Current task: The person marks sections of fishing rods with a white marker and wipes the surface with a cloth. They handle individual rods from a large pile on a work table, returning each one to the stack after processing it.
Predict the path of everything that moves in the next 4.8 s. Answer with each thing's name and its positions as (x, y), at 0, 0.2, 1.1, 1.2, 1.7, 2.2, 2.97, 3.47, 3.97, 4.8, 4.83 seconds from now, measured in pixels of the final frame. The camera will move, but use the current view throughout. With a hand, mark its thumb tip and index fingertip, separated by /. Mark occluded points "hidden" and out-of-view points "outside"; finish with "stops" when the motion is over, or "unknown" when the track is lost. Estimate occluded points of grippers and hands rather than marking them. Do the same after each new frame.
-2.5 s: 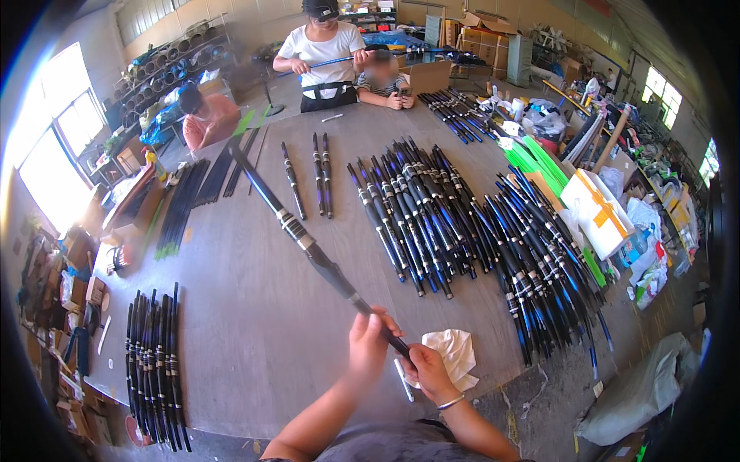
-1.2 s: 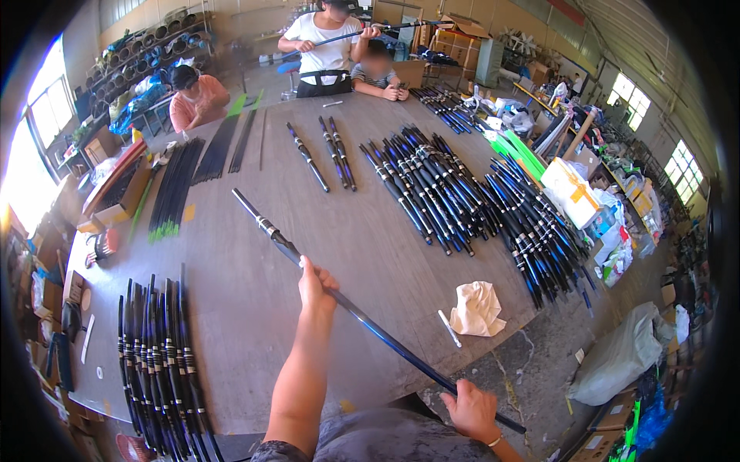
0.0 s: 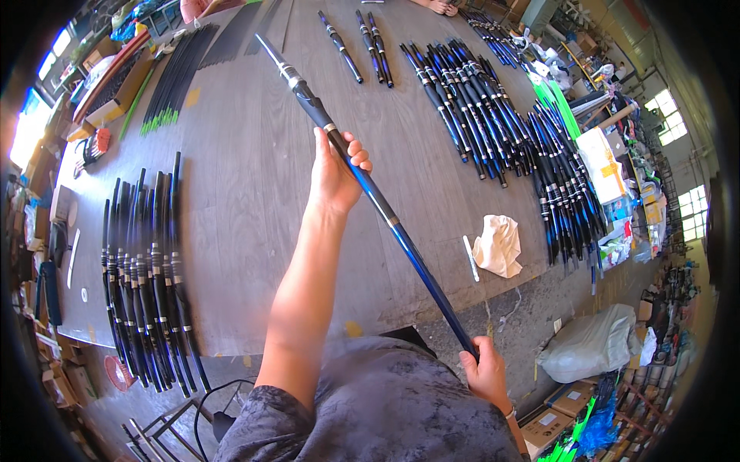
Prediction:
blue and black fishing rod: (376, 196) (377, 195) (373, 200) (367, 205) (365, 224) stops
blue and black fishing rod: (437, 102) (437, 102) (437, 102) (437, 102) (437, 102) (431, 99) (433, 119) (366, 175) (349, 180) (339, 192) (339, 193)
left hand: (316, 127)/(347, 137) (321, 130)/(350, 137) (325, 140)/(349, 146) (325, 155)/(339, 160) (341, 195)/(341, 190) (349, 202)/(351, 200) (442, 167)/(443, 181) (302, 119)/(324, 134) (287, 124)/(311, 134) stops
right hand: (461, 353)/(474, 342) (466, 352)/(476, 341) (460, 342)/(462, 337) (450, 336)/(451, 332) (435, 323)/(445, 320) (449, 166)/(459, 170) (448, 240)/(438, 246) (475, 307)/(469, 302) (467, 322)/(490, 290) (456, 350)/(469, 337) (456, 350)/(470, 337)

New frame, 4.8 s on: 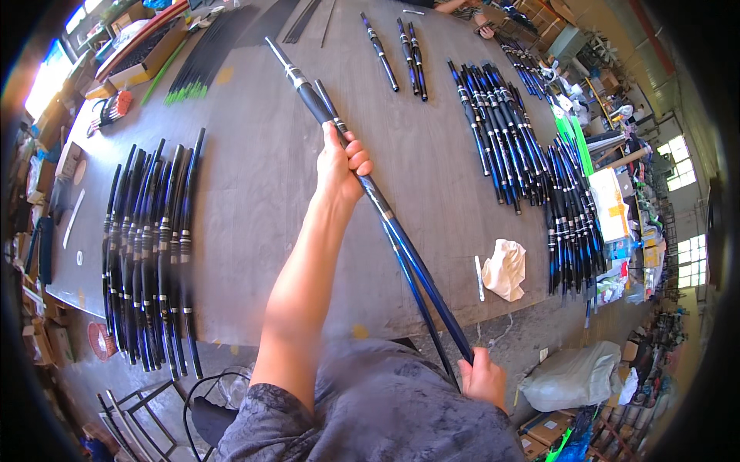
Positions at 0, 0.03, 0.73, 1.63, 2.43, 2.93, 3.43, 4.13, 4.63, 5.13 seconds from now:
blue and black fishing rod: (376, 196) (376, 197) (388, 191) (400, 195) (395, 206) stops
blue and black fishing rod: hidden hidden hidden hidden (477, 115) (475, 109) (464, 131) (392, 200) (383, 188) (374, 186)
left hand: (323, 124)/(348, 137) (324, 123)/(349, 136) (338, 118)/(361, 130) (365, 143)/(380, 153) (394, 201)/(394, 199) (376, 212)/(376, 211) (445, 195)/(443, 197) (317, 115)/(336, 128) (333, 108)/(354, 128) (327, 110)/(348, 128)
right hand: (458, 363)/(473, 351) (459, 363)/(473, 351) (474, 360)/(476, 354) (461, 348)/(466, 354) (480, 225)/(486, 221) (471, 166)/(469, 174) (448, 243)/(437, 242) (478, 372)/(473, 362) (437, 325)/(454, 313) (434, 340)/(441, 336)

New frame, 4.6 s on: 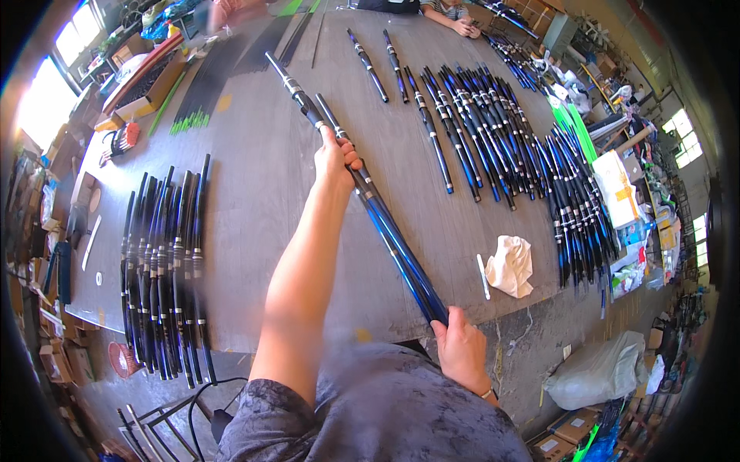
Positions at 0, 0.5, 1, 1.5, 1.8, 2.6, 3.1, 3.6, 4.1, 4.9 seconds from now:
blue and black fishing rod: (362, 194) (354, 193) (373, 158) (394, 161) (401, 196) (401, 208) stops
blue and black fishing rod: (429, 127) (429, 127) (429, 127) (429, 127) (429, 127) (431, 119) (419, 139) (329, 189) (353, 197) (337, 202)
left hand: (320, 125)/(341, 142) (315, 128)/(335, 143) (339, 122)/(373, 117) (358, 130)/(385, 131) (367, 172)/(366, 173) (367, 225)/(367, 220) (416, 198)/(417, 200) (271, 136)/(294, 144) (300, 137)/(318, 151) (300, 127)/(307, 148)
right hand: (435, 324)/(451, 311) (433, 340)/(441, 336) (463, 338)/(462, 331) (469, 332)/(460, 328) (462, 325)/(464, 326) (437, 188)/(452, 184) (437, 256)/(433, 250) (498, 358)/(500, 346) (463, 342)/(476, 322) (442, 362)/(449, 354)

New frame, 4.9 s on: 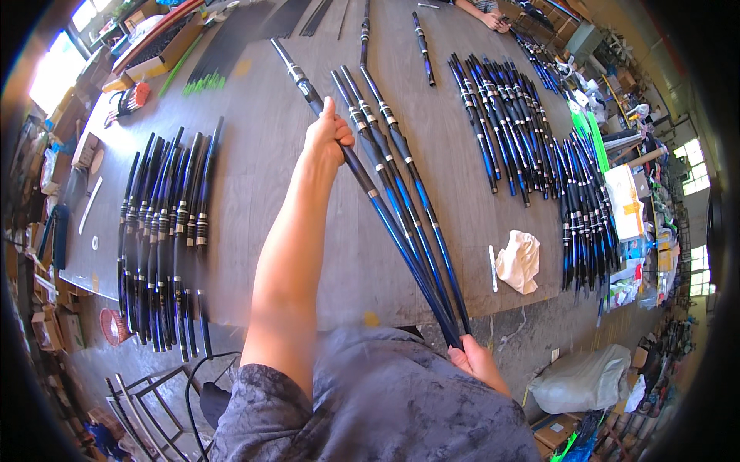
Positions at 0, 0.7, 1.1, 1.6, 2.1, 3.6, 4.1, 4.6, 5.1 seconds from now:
blue and black fishing rod: (362, 177) (452, 175) (443, 183) (436, 185) stops
blue and black fishing rod: hidden (484, 127) (484, 127) (484, 127) (483, 123) (391, 167) (371, 168) (391, 145) (451, 161)
left hand: (326, 96)/(332, 118) (395, 172)/(395, 176) (397, 223)/(397, 222) (463, 293)/(473, 271) (459, 283)/(468, 261) (338, 99)/(358, 117) (326, 101)/(345, 118) (354, 83)/(384, 100) (455, 252)/(455, 228)
right hand: (450, 351)/(456, 344) (488, 322)/(488, 328) (485, 322)/(489, 317) (484, 314)/(491, 308) (482, 186)/(490, 187) (470, 328)/(487, 303) (448, 330)/(461, 323) (470, 331)/(471, 328) (498, 332)/(489, 334)

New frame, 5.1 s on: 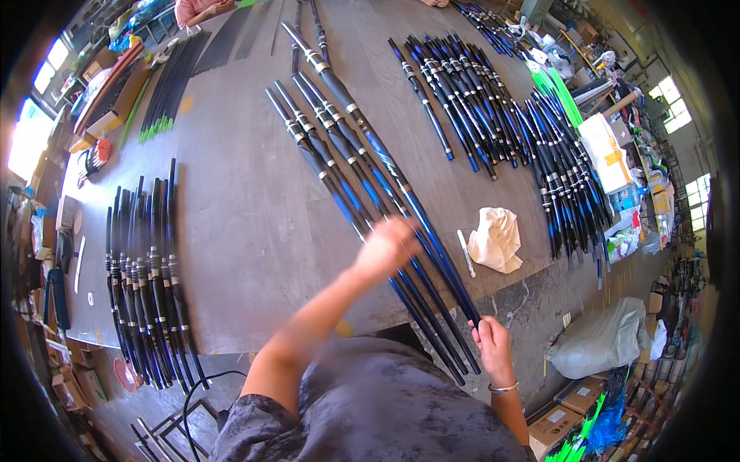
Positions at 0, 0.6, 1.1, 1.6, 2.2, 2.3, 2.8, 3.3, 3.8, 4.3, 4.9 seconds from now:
blue and black fishing rod: (345, 208) (341, 211) (329, 231) (309, 235) stops
blue and black fishing rod: (355, 201) (350, 204) (339, 225) (318, 228) stops
blue and black fishing rod: (369, 188) (361, 197) (349, 218) (329, 221) stops
blue and black fishing rod: (380, 181) (372, 191) (359, 212) (339, 215) (335, 207) stops
blue and black fishing rod: (383, 154) (407, 183) (388, 207) (359, 208) (348, 204) stops
white marker pen: (466, 253) (466, 253) (466, 253) (466, 253) (465, 251) (465, 249) (389, 334) (398, 306) (395, 245) (392, 253) (390, 252)
small white marker cap: hidden hidden hidden hidden hidden hidden hidden (357, 319) (377, 299) (322, 300) (271, 281)
left hand: (417, 245)/(414, 220) (433, 300)/(427, 283) (420, 318)/(411, 302) (400, 318)/(393, 303) (400, 313)/(401, 286) (401, 314)/(402, 287) (367, 337)/(364, 328) (352, 329)/(339, 335) (372, 308)/(360, 299) (319, 300)/(307, 298) unknown
right hand: (481, 320)/(473, 324) (471, 320)/(471, 324) (455, 334)/(456, 338) (432, 335)/(434, 335) (466, 272)/(476, 269) (466, 266)/(476, 265) (394, 331)/(393, 328) (447, 277)/(424, 307) (388, 237)/(391, 236) (383, 245)/(389, 248) (381, 244)/(387, 247)

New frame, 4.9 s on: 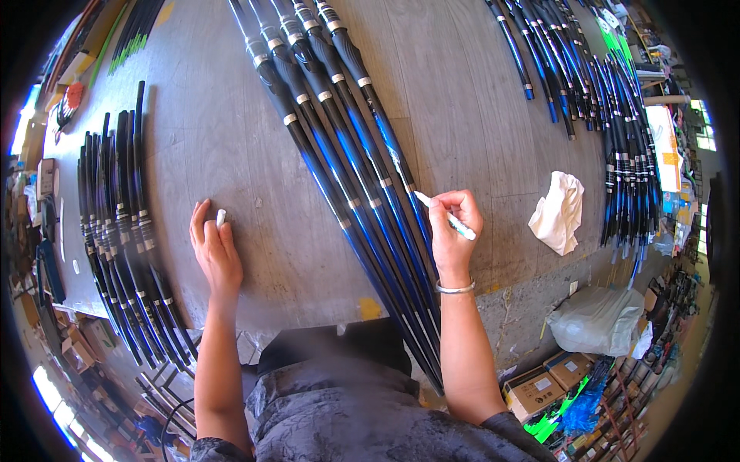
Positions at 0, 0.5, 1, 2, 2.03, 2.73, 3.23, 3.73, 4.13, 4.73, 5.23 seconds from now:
white marker pen: (445, 215) (446, 215) (424, 209) (418, 216) (418, 220) (403, 234) (420, 236) (381, 236) (381, 234) (372, 254) (371, 254)
small white marker cap: (271, 240) (222, 216) stops
right hand: (432, 199)/(440, 204) (436, 200)/(443, 203) (418, 205)/(428, 198) (413, 210)/(421, 208) (414, 213)/(422, 211) (402, 226)/(410, 224) (417, 230)/(424, 226) (381, 229)/(390, 226) (379, 229)/(389, 224) (372, 246)/(381, 244) (372, 245)/(381, 246)

